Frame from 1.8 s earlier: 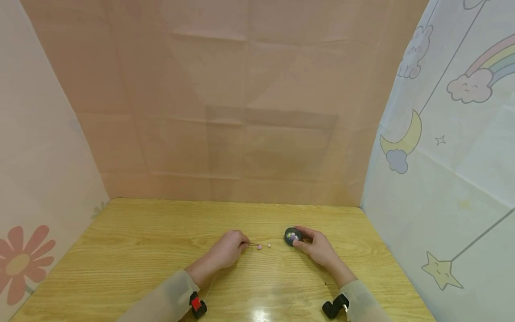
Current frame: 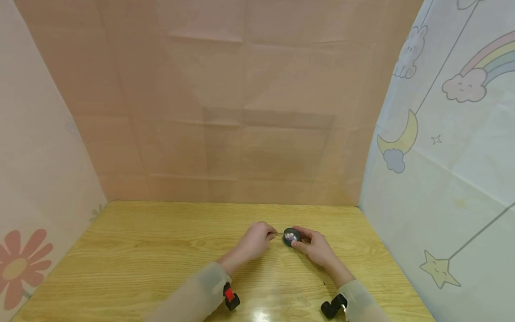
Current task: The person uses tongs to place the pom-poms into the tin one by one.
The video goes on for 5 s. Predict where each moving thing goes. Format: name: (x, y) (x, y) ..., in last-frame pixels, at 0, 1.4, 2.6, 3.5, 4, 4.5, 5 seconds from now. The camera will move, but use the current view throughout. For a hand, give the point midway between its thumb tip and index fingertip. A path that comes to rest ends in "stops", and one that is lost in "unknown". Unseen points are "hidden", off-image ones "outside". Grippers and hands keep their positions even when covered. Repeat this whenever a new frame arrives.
small thin tongs: (278, 233) (282, 234) (261, 244) stops
left hand: (280, 238) (285, 240) (262, 249) stops

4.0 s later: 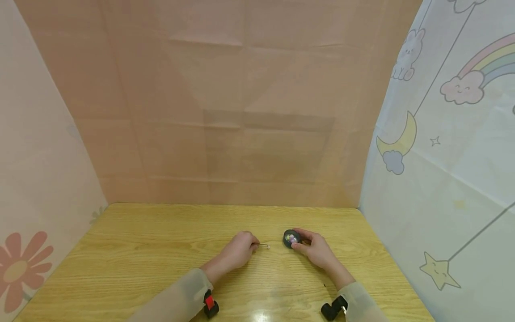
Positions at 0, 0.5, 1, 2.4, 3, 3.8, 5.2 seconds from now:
small thin tongs: (262, 245) (261, 245) (262, 244) (264, 238) (282, 235) (279, 233) (189, 230)
pale yellow pom-pom: (268, 248) (268, 248) (269, 246) (272, 239) (288, 236) hidden hidden
left hand: (262, 251) (263, 251) (263, 249) (264, 243) (283, 240) (281, 238) (189, 242)

